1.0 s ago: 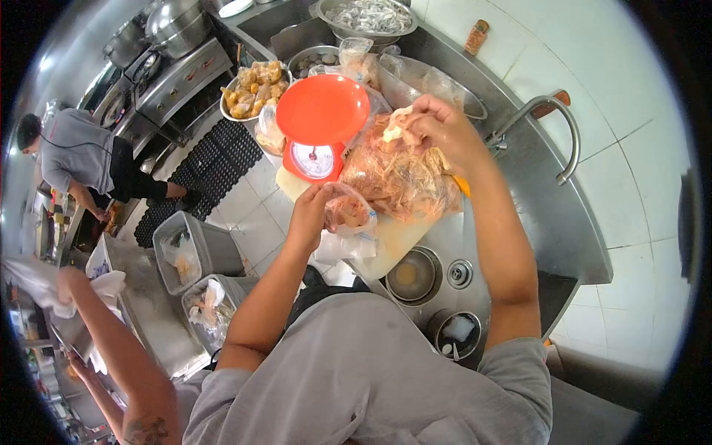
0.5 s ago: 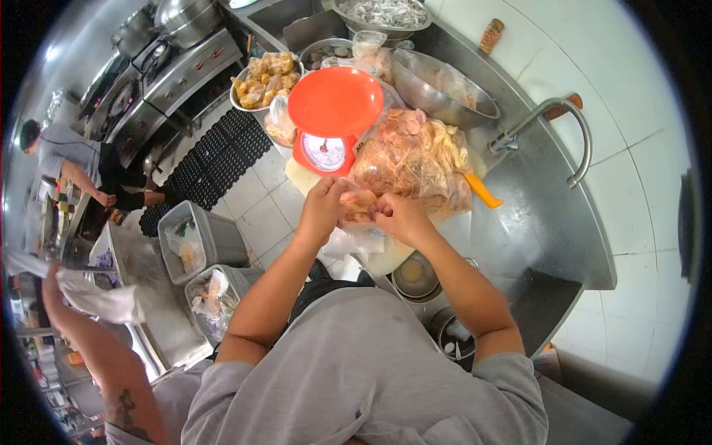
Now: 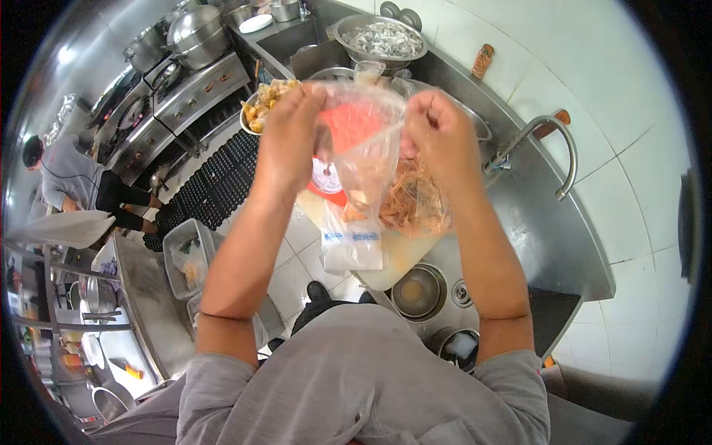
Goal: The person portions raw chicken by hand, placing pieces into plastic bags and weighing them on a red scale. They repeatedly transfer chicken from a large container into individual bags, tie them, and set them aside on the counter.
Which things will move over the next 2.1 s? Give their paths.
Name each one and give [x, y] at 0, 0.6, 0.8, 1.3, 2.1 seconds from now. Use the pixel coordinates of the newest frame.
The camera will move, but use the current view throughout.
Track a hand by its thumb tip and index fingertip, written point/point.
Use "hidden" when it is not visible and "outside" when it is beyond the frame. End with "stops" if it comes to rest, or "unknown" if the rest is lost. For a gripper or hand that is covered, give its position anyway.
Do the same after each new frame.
clear plastic zip bag of chicken: [363, 156] [343, 92] [343, 99] [339, 104] [325, 102]
left hand: [317, 89]/[333, 97] [311, 31]/[321, 40] [314, 44]/[324, 51] [324, 59]/[325, 65] [273, 78]/[279, 76]
right hand: [407, 117]/[406, 117] [367, 57]/[372, 58] [370, 66]/[374, 68] [376, 73]/[388, 73] [388, 115]/[396, 113]

